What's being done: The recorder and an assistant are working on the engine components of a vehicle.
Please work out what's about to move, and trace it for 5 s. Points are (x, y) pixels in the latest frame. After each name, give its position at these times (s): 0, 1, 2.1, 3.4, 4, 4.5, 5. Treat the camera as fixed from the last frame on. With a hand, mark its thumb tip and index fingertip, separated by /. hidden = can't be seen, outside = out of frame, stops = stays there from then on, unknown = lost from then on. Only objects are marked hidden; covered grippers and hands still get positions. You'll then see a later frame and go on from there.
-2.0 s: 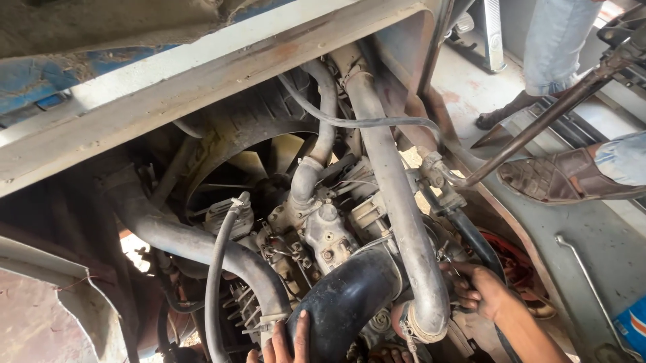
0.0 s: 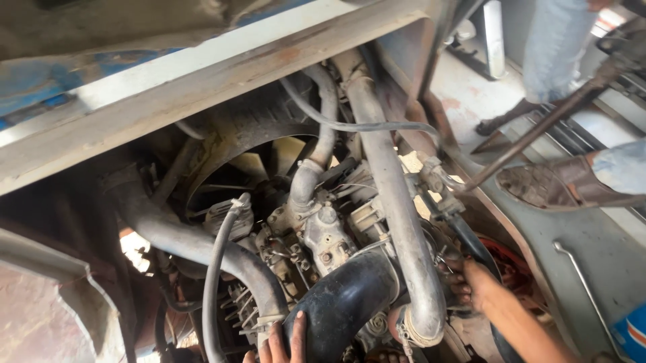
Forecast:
right hand: (450, 262)/(440, 272) (458, 266)/(444, 268) (454, 264)/(440, 268) (459, 265)/(444, 272) (465, 260)/(455, 265) (462, 266)/(458, 278) (450, 263)/(446, 270)

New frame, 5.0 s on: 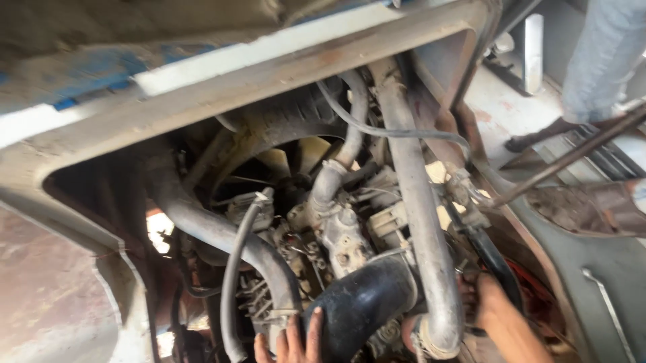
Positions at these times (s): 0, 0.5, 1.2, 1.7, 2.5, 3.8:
small metal spanner: (466, 279) (467, 275) (468, 269) (469, 271) hidden (456, 261)
left hand: (327, 335)/(313, 306) (310, 324)/(315, 300) (335, 347)/(312, 302) outside/(316, 299) (324, 347)/(307, 309) (335, 354)/(303, 291)
right hand: (459, 270)/(455, 276) (451, 268)/(436, 267) (470, 265)/(459, 273) (467, 262)/(458, 274) (456, 265)/(447, 267) (457, 256)/(457, 259)

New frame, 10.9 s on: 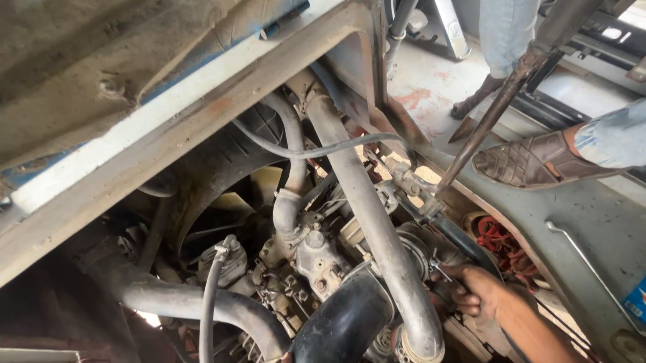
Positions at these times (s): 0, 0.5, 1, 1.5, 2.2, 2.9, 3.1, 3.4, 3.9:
small metal spanner: (444, 274) (442, 270) (431, 276) (440, 278) (441, 271) (446, 276) (448, 278) (451, 280) hidden
right hand: (447, 268)/(436, 281) (436, 266)/(436, 278) (431, 274)/(421, 277) (438, 275)/(429, 287) (440, 274)/(428, 280) (422, 278)/(417, 287) (433, 264)/(428, 266) (455, 276)/(447, 284) (445, 263)/(435, 268)

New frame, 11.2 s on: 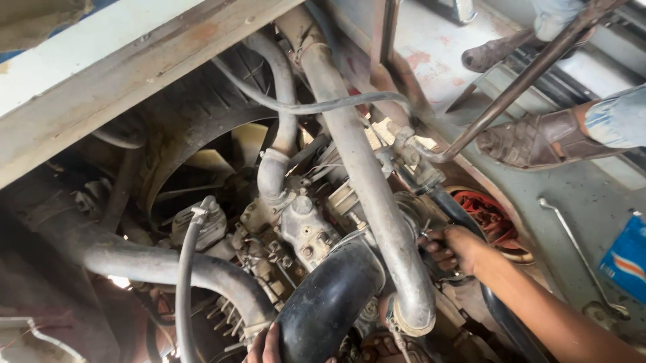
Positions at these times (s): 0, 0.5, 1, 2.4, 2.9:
small metal spanner: (432, 238) (455, 244) (439, 237) (436, 230) hidden
right hand: (432, 231)/(424, 243) (454, 238)/(448, 243) (443, 238)/(433, 243) (437, 224)/(431, 238) (438, 222)/(432, 222)

